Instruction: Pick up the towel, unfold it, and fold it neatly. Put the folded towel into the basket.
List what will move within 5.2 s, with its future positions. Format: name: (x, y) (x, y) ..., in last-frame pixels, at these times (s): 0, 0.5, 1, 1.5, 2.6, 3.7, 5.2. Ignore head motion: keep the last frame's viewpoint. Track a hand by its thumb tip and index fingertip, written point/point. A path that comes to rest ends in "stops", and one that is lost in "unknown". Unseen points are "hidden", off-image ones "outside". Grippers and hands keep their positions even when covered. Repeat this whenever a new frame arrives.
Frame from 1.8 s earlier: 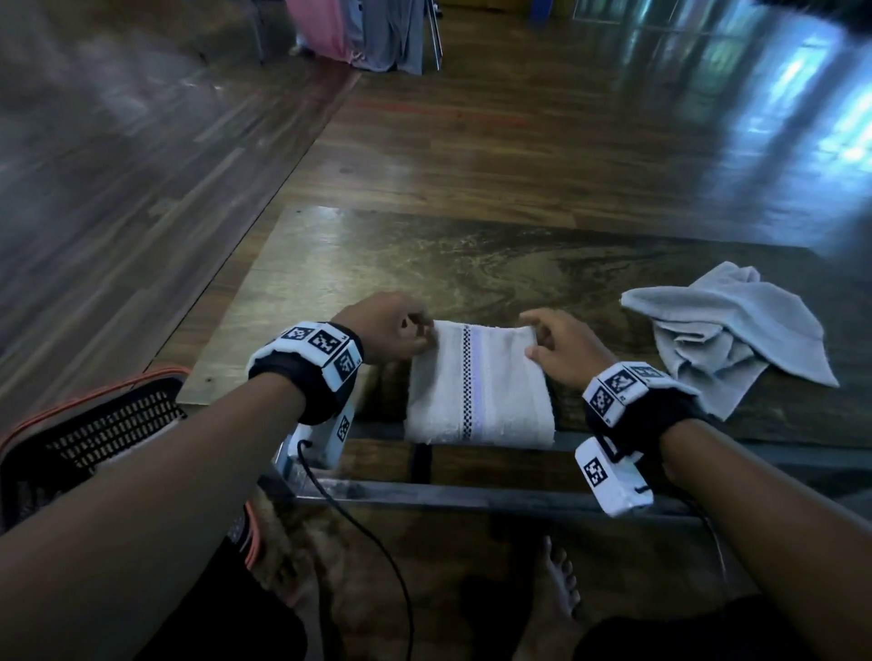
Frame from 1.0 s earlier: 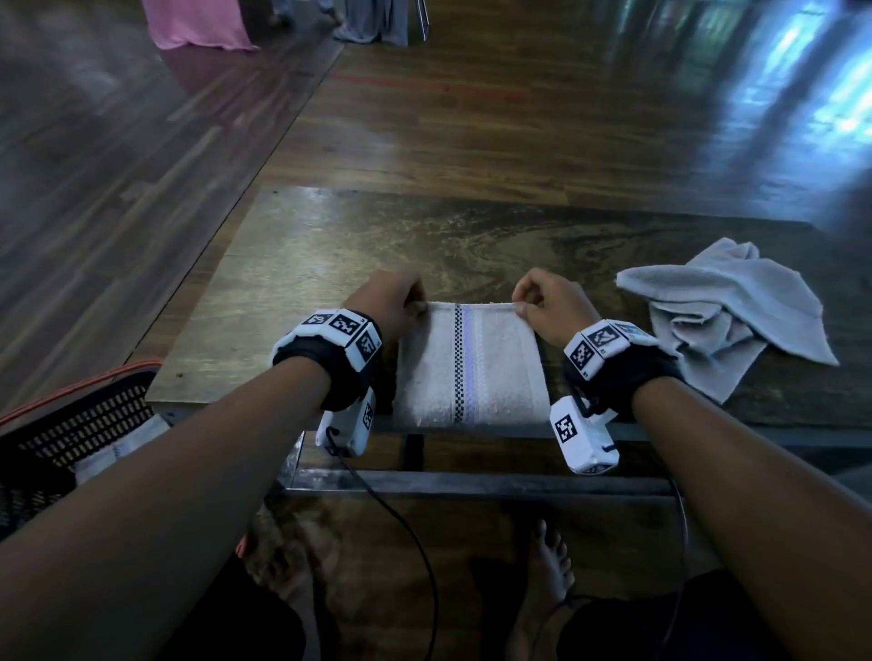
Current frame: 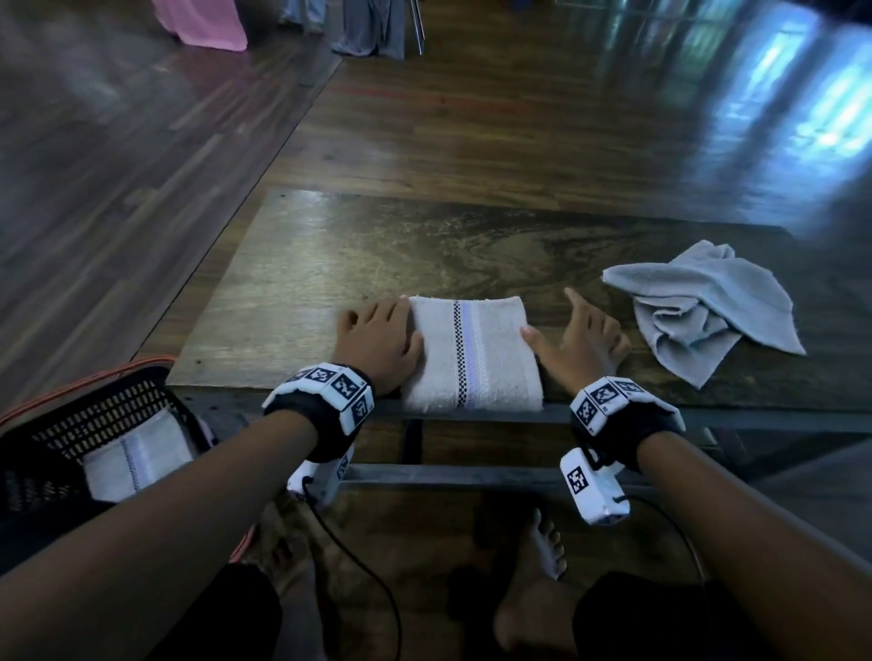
white towel with checkered stripe: (471, 353) (473, 356) (446, 465) outside (113, 488) (117, 459) outside
left hand: (417, 329)/(403, 302) (428, 329)/(417, 349) (387, 472)/(393, 452) outside/(222, 655) (68, 520)/(86, 514) (80, 475)/(50, 466) outside
right hand: (526, 327)/(566, 295) (507, 339)/(532, 360) (504, 460)/(513, 425) (359, 593)/(349, 583) (167, 459)/(159, 464) (164, 433)/(166, 410) (478, 219)/(498, 218)

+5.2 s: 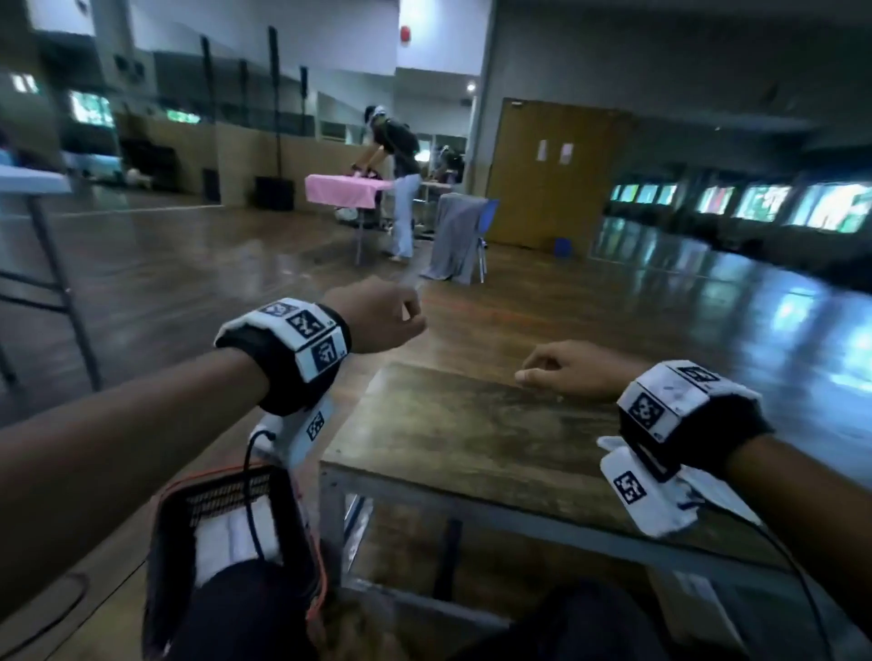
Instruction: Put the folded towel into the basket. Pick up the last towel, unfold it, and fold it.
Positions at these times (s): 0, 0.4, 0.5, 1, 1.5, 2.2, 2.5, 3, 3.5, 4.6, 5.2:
white towel with checkered stripe: (708, 488) (708, 488) (708, 488) (675, 474) (666, 491) (660, 413) (638, 339) (596, 247) (536, 302) (496, 410) (482, 468)
left hand: (427, 319)/(412, 326) (609, 390)/(587, 391) (630, 413)/(611, 414) (622, 456)/(627, 446) (608, 476)/(604, 473) (577, 304)/(580, 303) (542, 167)/(532, 174) outside (449, 147)/(451, 151) (428, 330)/(426, 333) (404, 469)/(396, 465)
right hand: (513, 375)/(519, 379) (681, 432)/(685, 442) (694, 454)/(701, 469) (692, 487)/(698, 473) (697, 506)/(698, 509) (771, 353)/(773, 357) (832, 219)/(831, 224) (869, 15)/outside (716, 159)/(708, 154) (593, 359)/(588, 355) (556, 508)/(553, 504)

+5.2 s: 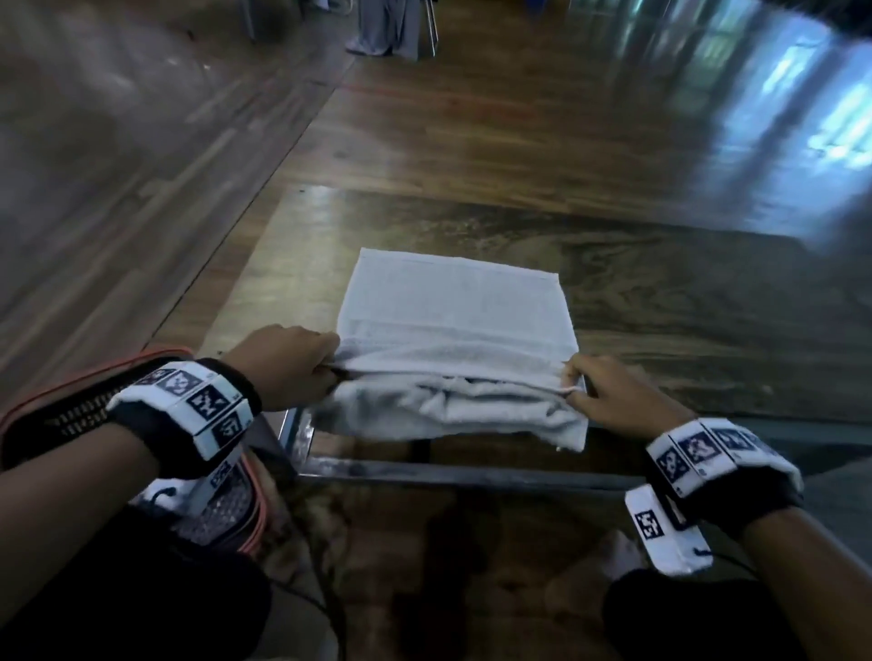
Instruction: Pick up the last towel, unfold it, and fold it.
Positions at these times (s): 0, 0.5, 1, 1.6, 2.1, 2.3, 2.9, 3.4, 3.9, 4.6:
white towel with checkered stripe: (456, 352) (457, 370) (464, 377) (467, 380) (464, 385) (463, 390) (467, 562) (550, 227) (460, 362) (467, 356)
left hand: (333, 369)/(319, 365) (344, 332)/(344, 323) (351, 317)/(334, 328) (367, 325)/(362, 324) (351, 329)/(351, 321) (347, 327)/(351, 316) (317, 504)/(306, 497) (253, 9)/(255, 3) (301, 392)/(297, 389) (354, 294)/(357, 288)
right hand: (568, 393)/(564, 387) (580, 345)/(577, 342) (601, 339)/(607, 341) (569, 337)/(563, 338) (574, 339)/(567, 332) (593, 345)/(583, 338) (643, 523)/(632, 515) outside (630, 411)/(625, 407) (582, 317)/(577, 318)

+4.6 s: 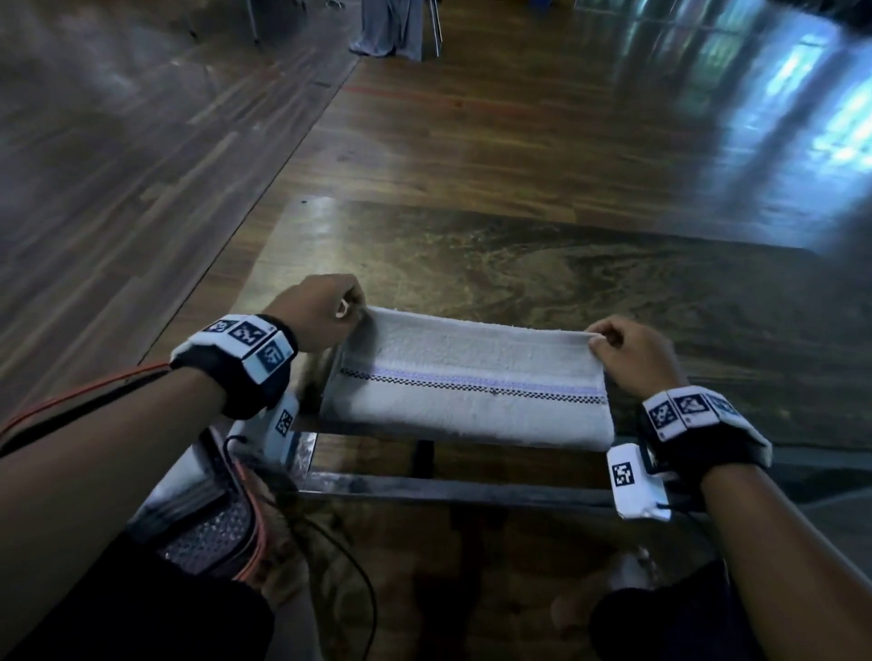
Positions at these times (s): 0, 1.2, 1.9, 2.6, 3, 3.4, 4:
white towel with checkered stripe: (471, 379) (462, 331) (465, 335) (463, 342) (470, 368) (467, 375) (467, 375)
left hand: (355, 314)/(358, 309) (335, 355)/(347, 349) (343, 362)/(341, 354) (401, 383)/(394, 378) (449, 358)/(450, 340) (436, 353)/(428, 316) (348, 384)/(346, 350)
right hand: (591, 338)/(586, 339) (587, 374)/(573, 370) (590, 380)/(585, 383) (532, 392)/(533, 383) (516, 348)/(515, 346) (455, 358)/(459, 325) (573, 370)/(575, 351)

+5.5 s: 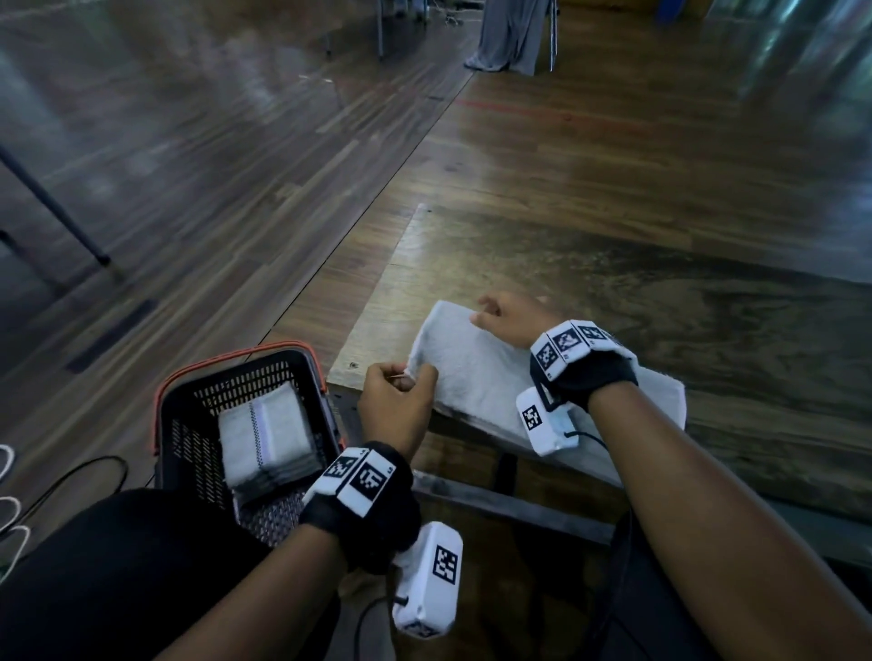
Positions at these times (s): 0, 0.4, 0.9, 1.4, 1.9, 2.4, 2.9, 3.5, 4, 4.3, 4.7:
white towel with checkered stripe: (525, 388) (516, 382) (532, 370) (558, 392) (572, 407) (594, 416) (615, 395) (597, 424) (595, 428) (609, 427) (610, 428)
left hand: (427, 365)/(411, 369) (406, 360)/(403, 381) (467, 336)/(462, 317) (600, 488)/(596, 461) (609, 430)/(620, 416) (614, 372)/(629, 341) (606, 359)/(583, 343) (562, 372)/(538, 354) (552, 359)/(555, 355) (554, 349)/(552, 346) (561, 359)/(564, 356)
right hand: (471, 313)/(476, 302) (442, 302)/(455, 297) (534, 253)/(532, 244) (637, 351)/(636, 352) (638, 384)/(637, 383) (662, 384)/(666, 356) (699, 423)/(700, 399) (645, 385)/(648, 371) (650, 379)/(657, 377) (665, 375)/(672, 371) (670, 377)/(673, 375)

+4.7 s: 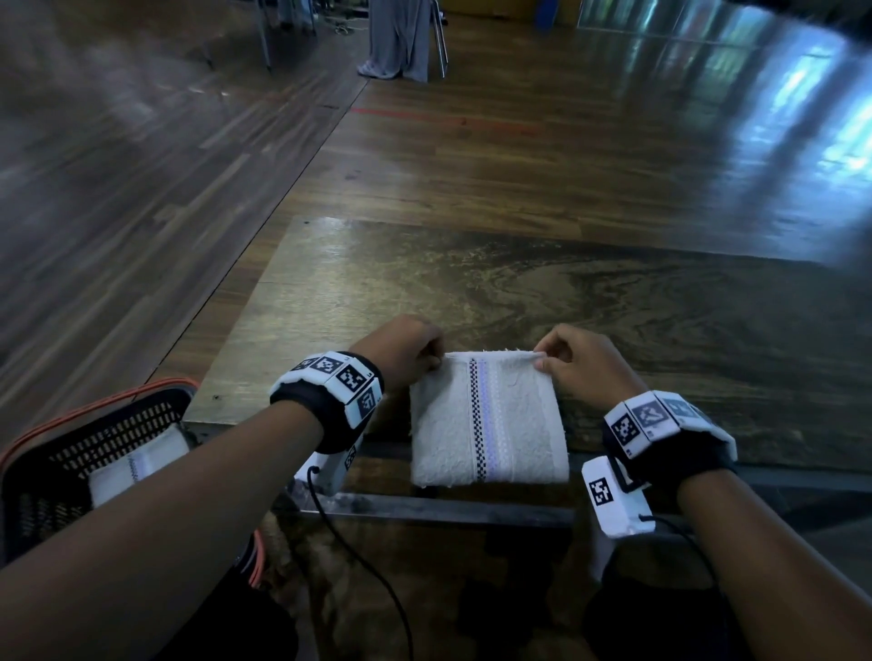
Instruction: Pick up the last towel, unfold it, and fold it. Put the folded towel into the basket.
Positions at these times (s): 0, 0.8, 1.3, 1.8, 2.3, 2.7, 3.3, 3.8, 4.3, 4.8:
white towel with checkered stripe: (488, 417) (481, 413) (476, 407) (476, 407) (476, 407) (473, 405) (490, 637) outside (139, 627) (139, 476)
left hand: (435, 357)/(439, 353) (435, 356)/(437, 351) (415, 340)/(417, 336) (467, 383)/(449, 342) (401, 368)/(383, 393) (437, 393)/(414, 410) (429, 629)/(431, 602) outside outside/(59, 658) (86, 504)/(88, 489)
right hand: (536, 359)/(538, 356) (515, 348)/(520, 349) (506, 349)/(503, 350) (495, 376)/(508, 345) (554, 369)/(562, 397) (493, 389)/(522, 407) (552, 649)/(543, 600) (310, 641)/(302, 616) (172, 575)/(177, 568) (170, 447)/(172, 447)

